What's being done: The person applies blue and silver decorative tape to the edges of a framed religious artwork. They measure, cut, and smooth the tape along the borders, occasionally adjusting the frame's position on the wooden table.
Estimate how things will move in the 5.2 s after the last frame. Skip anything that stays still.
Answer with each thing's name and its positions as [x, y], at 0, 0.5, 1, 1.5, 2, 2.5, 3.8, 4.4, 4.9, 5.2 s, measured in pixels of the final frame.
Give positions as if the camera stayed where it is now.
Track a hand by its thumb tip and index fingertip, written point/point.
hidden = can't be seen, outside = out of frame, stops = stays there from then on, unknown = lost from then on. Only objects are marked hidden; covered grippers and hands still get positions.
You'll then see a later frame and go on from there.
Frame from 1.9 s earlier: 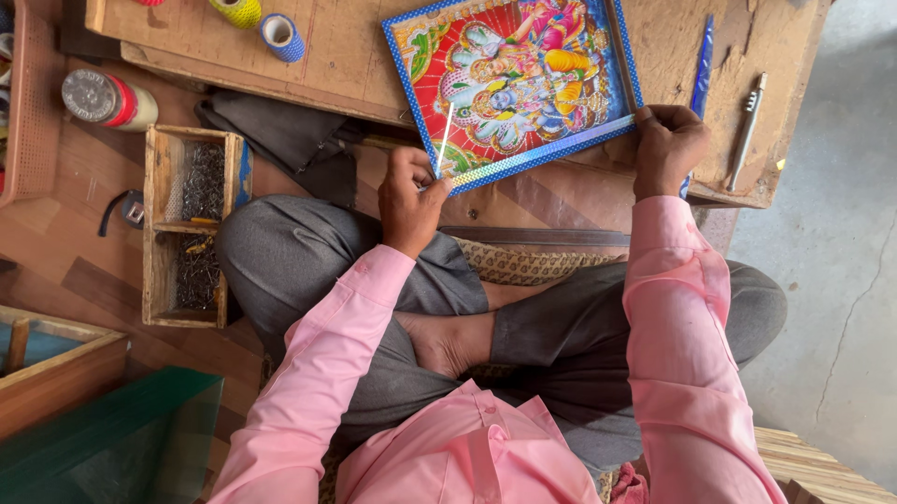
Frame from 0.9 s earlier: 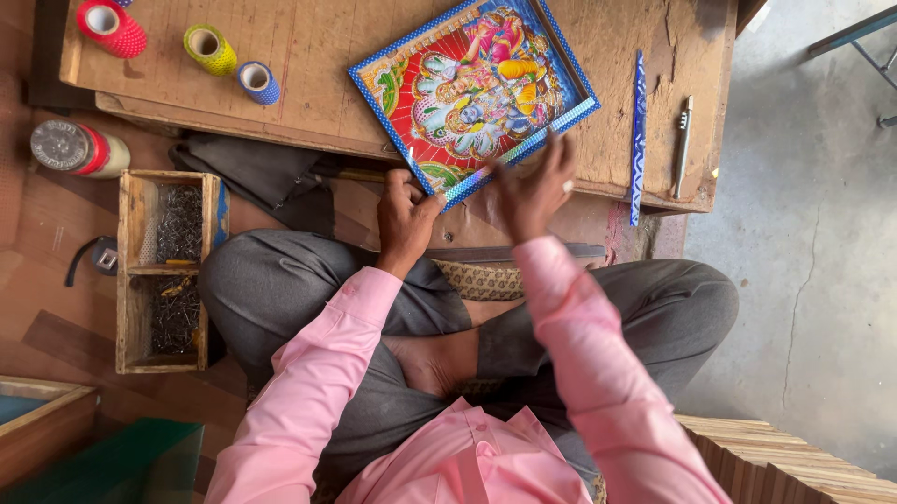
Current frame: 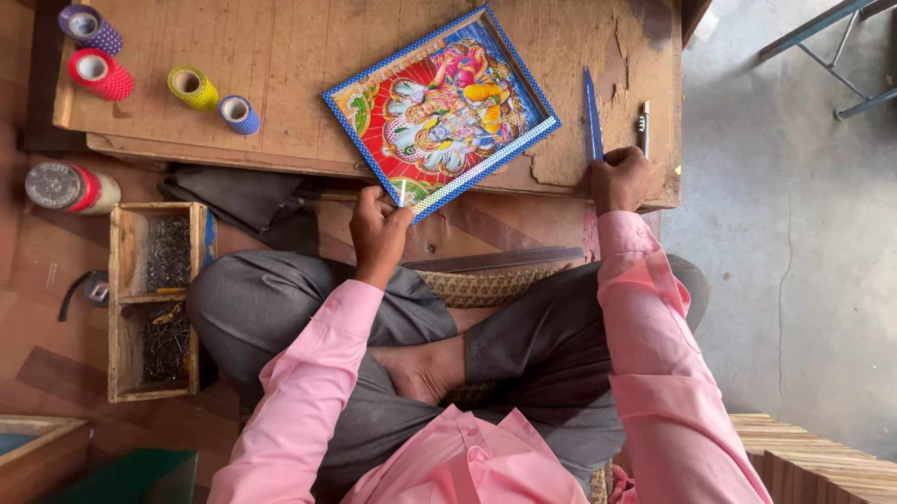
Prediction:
blue tape-wrapped cutting blade: [594, 133] [428, 198] [405, 206] [405, 202] [603, 137] [610, 133] stops
small silver tape roll: [390, 207] [396, 227] [394, 230] [393, 227] [362, 195] [335, 134] [433, 226] [436, 238] [440, 228] [406, 211]
left hand: [409, 207]/[390, 191] [401, 215]/[391, 200] [398, 212]/[388, 201] [391, 205]/[392, 201] [358, 173]/[343, 158] [340, 107]/[342, 115] [447, 237]/[418, 176] [448, 245]/[423, 186] [449, 237]/[443, 237] [429, 205]/[410, 216]
right hand: [597, 159]/[608, 155] [449, 225]/[446, 200] [421, 229]/[418, 208] [421, 232]/[418, 208] [597, 142]/[612, 129] [432, 227]/[436, 208] unknown

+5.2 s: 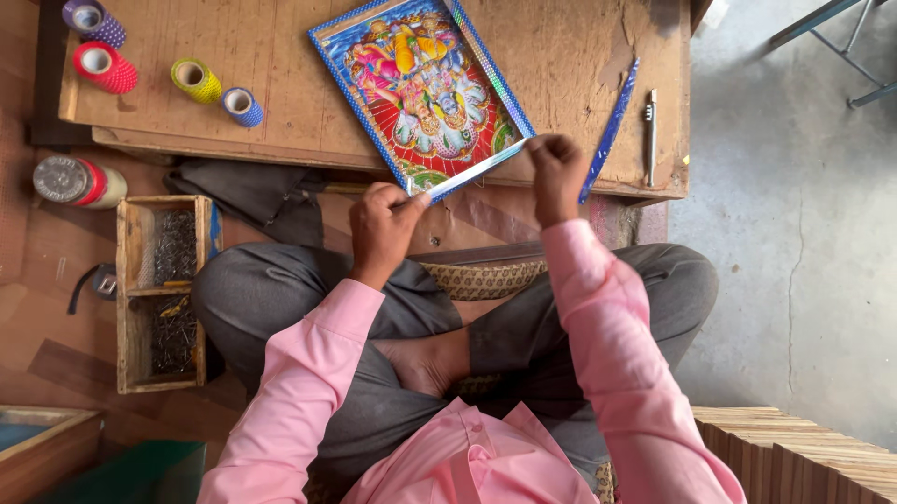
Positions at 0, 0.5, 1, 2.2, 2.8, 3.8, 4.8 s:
blue-framed religious picture: [422, 90] [418, 74] [423, 72] [425, 81] [427, 84] [417, 79] [423, 90]
blue tape-wrapped cutting blade: [611, 129] [611, 129] [611, 129] [611, 129] [611, 129] [606, 118] [415, 169]
small silver tape roll: [404, 204] [402, 192] [406, 188] [403, 189] [401, 191] [394, 189] [400, 203]
left hand: [427, 198]/[408, 209] [425, 181]/[407, 201] [427, 174]/[410, 197] [426, 178]/[414, 201] [423, 180]/[410, 194] [417, 182]/[393, 172] [409, 193]/[397, 183]
right hand: [526, 142]/[525, 144] [530, 122]/[531, 127] [533, 119]/[534, 121] [531, 119]/[535, 115] [533, 120]/[536, 118] [591, 128]/[609, 127] [441, 213]/[437, 182]

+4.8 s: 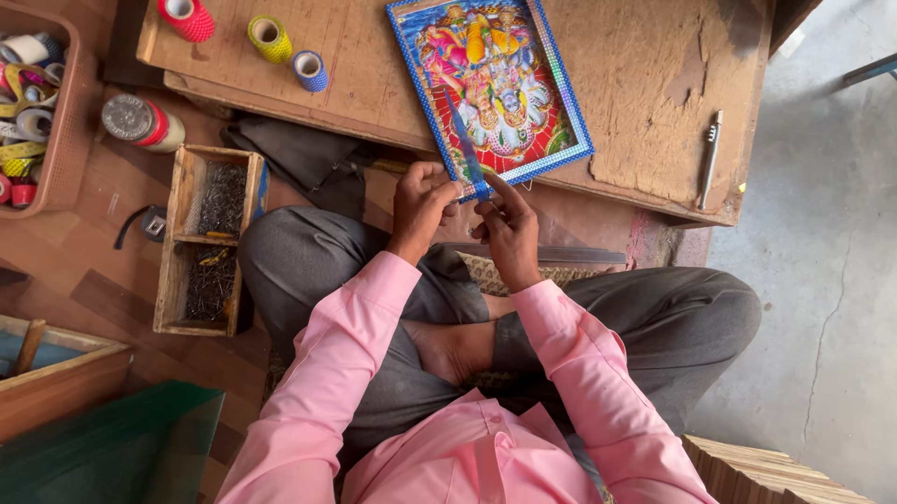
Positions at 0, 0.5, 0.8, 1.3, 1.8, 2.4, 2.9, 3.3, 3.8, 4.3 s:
blue-framed religious picture: [489, 81] [485, 79] [487, 81] [485, 83] [499, 81] [504, 113] [501, 91] stops
blue tape-wrapped cutting blade: [471, 160] [456, 172] [454, 172] [638, 131] [686, 119] stops
small silver tape roll: [446, 192] [444, 194] [446, 196] [439, 201] [453, 209] [413, 190] [465, 182] [473, 200] [457, 194] [432, 187]
left hand: [457, 183]/[446, 171] [453, 176]/[444, 168] [452, 174]/[447, 173] [442, 178]/[443, 184] [460, 184]/[464, 191] [419, 161]/[411, 159] [476, 189]/[450, 132] [492, 215]/[465, 144] [476, 195]/[458, 204] [458, 182]/[437, 198]
right hand: [485, 208]/[487, 176] [471, 206]/[471, 177] [469, 205]/[471, 176] [625, 149]/[638, 136] [496, 190]/[484, 194] [602, 148]/[600, 150] [551, 160]/[548, 147] [497, 199]/[492, 192] [513, 176]/[513, 177] [614, 116]/[616, 119]

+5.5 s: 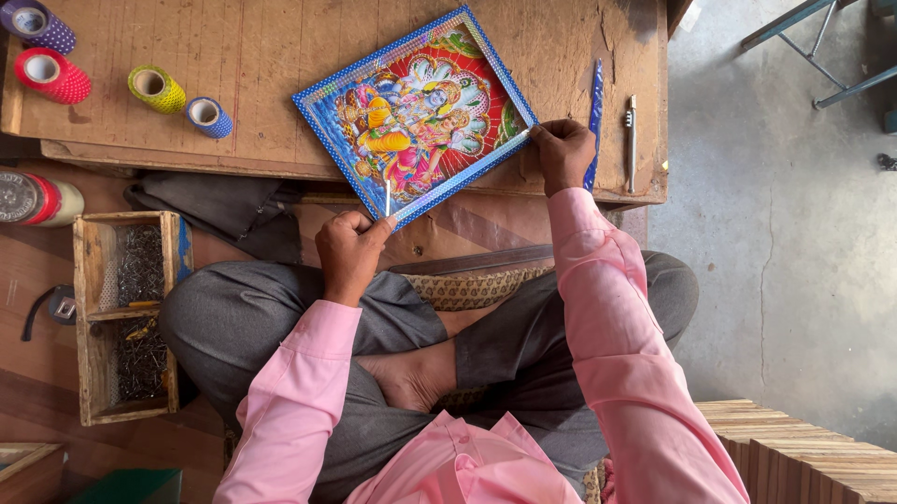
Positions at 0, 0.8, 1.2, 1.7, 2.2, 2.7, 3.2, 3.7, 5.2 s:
blue-framed religious picture: [415, 119] [420, 119] [419, 123] [417, 121] [419, 129] [427, 128] [422, 130] [413, 132] [436, 131]
blue tape-wrapped cutting blade: [594, 123] [594, 123] [594, 123] [594, 123] [594, 123] [593, 143] [396, 222] [369, 232] [606, 148]
small silver tape roll: [369, 228] [367, 226] [366, 227] [368, 227] [367, 227] [374, 223] [376, 243] [371, 247] [319, 141]
left hand: [391, 219]/[376, 241] [390, 221]/[373, 220] [391, 222]/[371, 218] [390, 223]/[373, 209] [391, 224]/[375, 209] [397, 221]/[378, 208] [383, 227]/[376, 216] [377, 230]/[372, 218] [320, 116]/[316, 118]
right hand: [534, 128]/[539, 128] [538, 126]/[540, 122] [536, 125]/[539, 123] [504, 147]/[544, 131] [446, 198]/[487, 174] [593, 161]/[603, 160] [435, 236]/[432, 208] [401, 246]/[396, 221] [408, 246]/[416, 225]

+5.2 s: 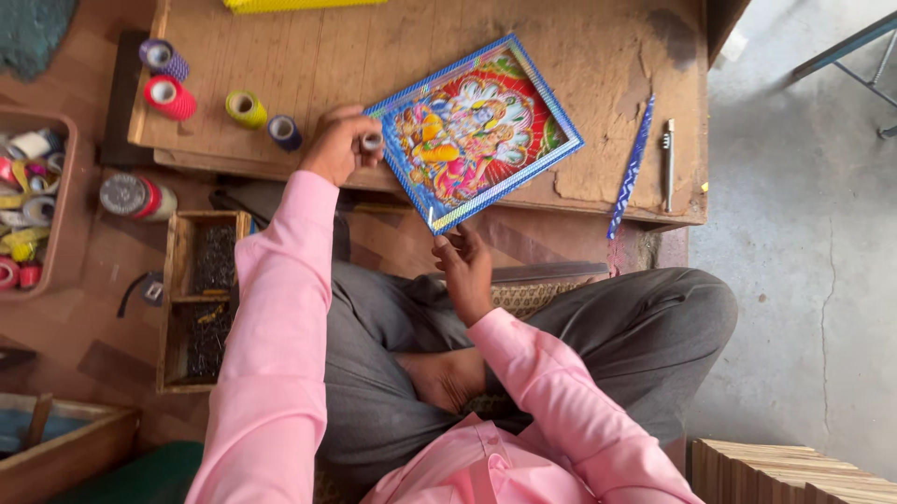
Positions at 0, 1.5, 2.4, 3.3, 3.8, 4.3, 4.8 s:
blue-framed religious picture: [474, 133] [442, 133] [442, 133] [442, 116] [441, 116] [440, 126] [439, 128]
small silver tape roll: [371, 141] [462, 264] [432, 239] [435, 230] stops
left hand: [374, 119]/[371, 122] [473, 271]/[464, 258] [455, 231]/[444, 242] [455, 220]/[451, 216] [454, 223]/[451, 222] [458, 224]/[446, 230] [456, 224]/[446, 229]
right hand: [444, 238]/[452, 221] [488, 256]/[481, 254] [550, 154]/[550, 157] [550, 148]/[551, 150] [551, 150]/[560, 141] [549, 150]/[552, 146] [549, 148]/[552, 144]

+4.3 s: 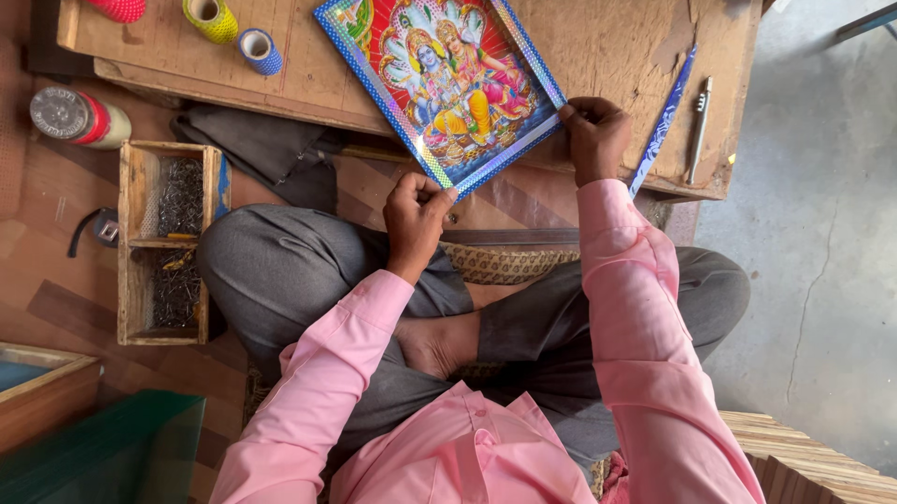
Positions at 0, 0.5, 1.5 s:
right hand: [563, 108]/[568, 104] [563, 107]/[567, 103] [484, 173]/[538, 147]

